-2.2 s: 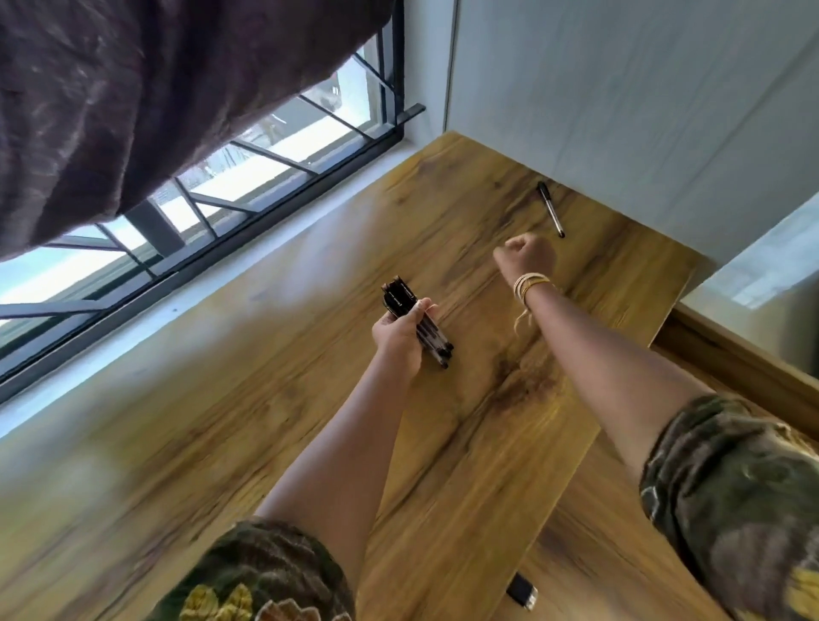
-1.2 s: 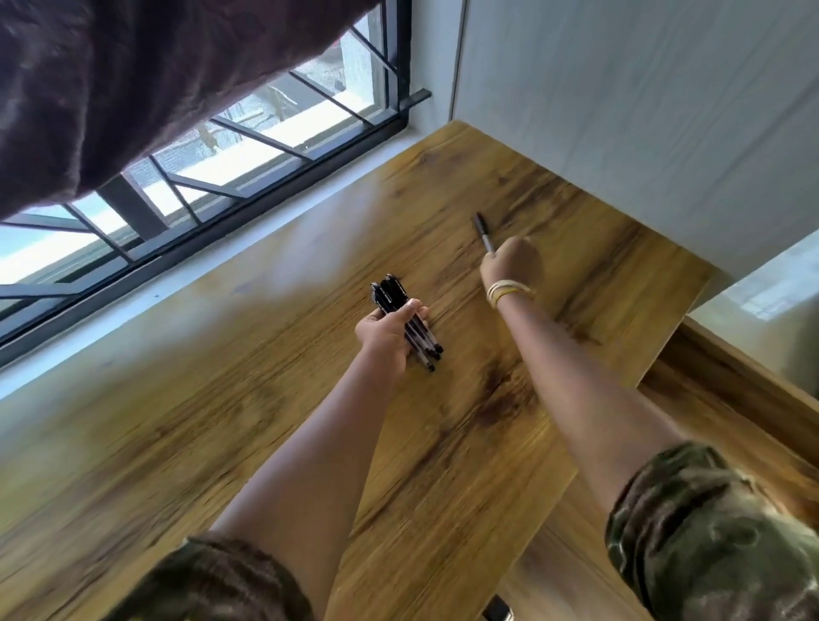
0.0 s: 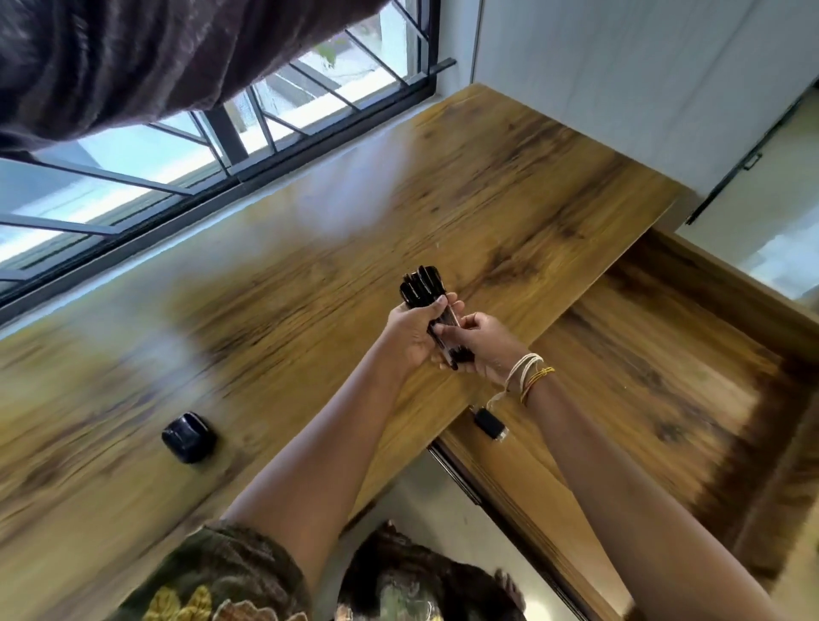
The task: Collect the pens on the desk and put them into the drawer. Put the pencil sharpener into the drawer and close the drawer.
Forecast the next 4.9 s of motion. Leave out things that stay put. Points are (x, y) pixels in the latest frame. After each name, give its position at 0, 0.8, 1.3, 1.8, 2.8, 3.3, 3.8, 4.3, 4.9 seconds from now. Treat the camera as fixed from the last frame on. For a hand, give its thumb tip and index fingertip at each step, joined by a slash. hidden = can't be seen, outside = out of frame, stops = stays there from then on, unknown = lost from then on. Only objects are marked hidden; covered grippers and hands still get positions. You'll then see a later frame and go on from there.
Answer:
bunch of black-capped pens: (436, 314) (556, 468) (549, 485) (552, 483) hidden hidden hidden hidden (554, 490)
black pencil sharpener: (189, 437) (189, 437) (189, 437) (189, 437) (189, 437) (189, 437) (183, 443) (303, 461) (606, 506)
left hand: (448, 307)/(450, 303) (565, 459)/(563, 457) (533, 459)/(507, 462) (529, 450)/(504, 460) (327, 461)/(327, 441) (217, 523)/(173, 504) (215, 520)/(171, 498) (230, 533)/(193, 513) (571, 550)/(522, 513)
right hand: (429, 328)/(447, 331) (574, 498)/(566, 503) (563, 528)/(561, 515) (584, 515)/(583, 488) (420, 441)/(419, 439) (234, 474)/(233, 429) (180, 466)/(177, 428) (297, 492)/(295, 443) (599, 513)/(589, 487)

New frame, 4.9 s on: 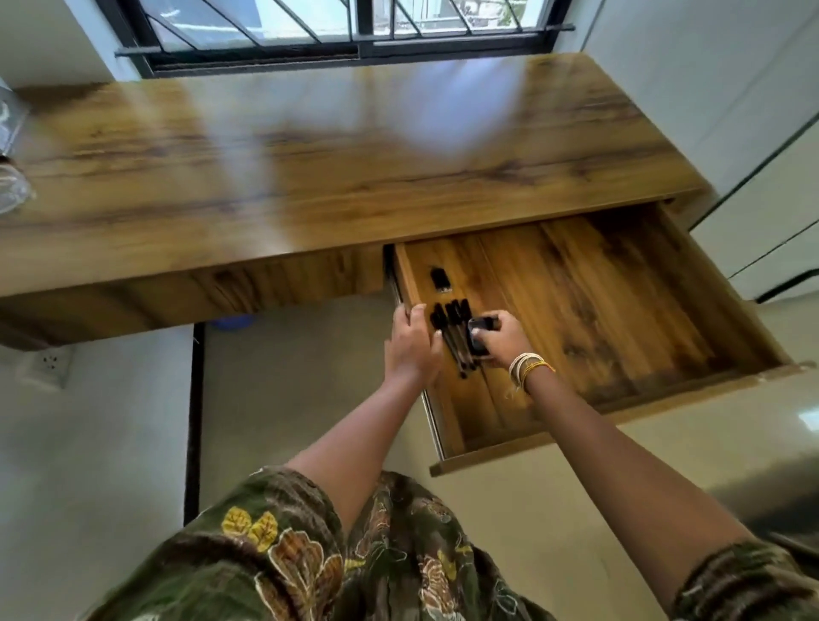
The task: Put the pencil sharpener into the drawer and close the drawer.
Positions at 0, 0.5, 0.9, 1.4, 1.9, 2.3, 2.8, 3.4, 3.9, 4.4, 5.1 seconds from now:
black pencil sharpener: (481, 335) (492, 396) (488, 394) (491, 394) (491, 394) (491, 394) (491, 394) (491, 394) (491, 394) hidden hidden
wooden drawer: (569, 314) (569, 314) (569, 314) (569, 314) (569, 314) (569, 314) (557, 303) (544, 290) (526, 251) (515, 245) (518, 244)
left hand: (438, 337)/(420, 305) (446, 360)/(423, 311) (447, 360)/(421, 312) (432, 372)/(417, 314) (441, 385)/(424, 325) (492, 445)/(468, 439) (584, 444)/(564, 443) (554, 404)/(543, 410) (517, 320)/(512, 333) (490, 257)/(491, 269) (478, 214)/(478, 230)
right hand: (474, 338)/(479, 326) (479, 395)/(498, 384) (491, 387)/(499, 379) (511, 396)/(512, 390) (521, 401)/(525, 394) (571, 441)/(555, 418) (625, 420)/(618, 420) (600, 384)/(598, 377) (564, 308)/(564, 309) (533, 250)/(534, 257) (522, 208)/(527, 215)

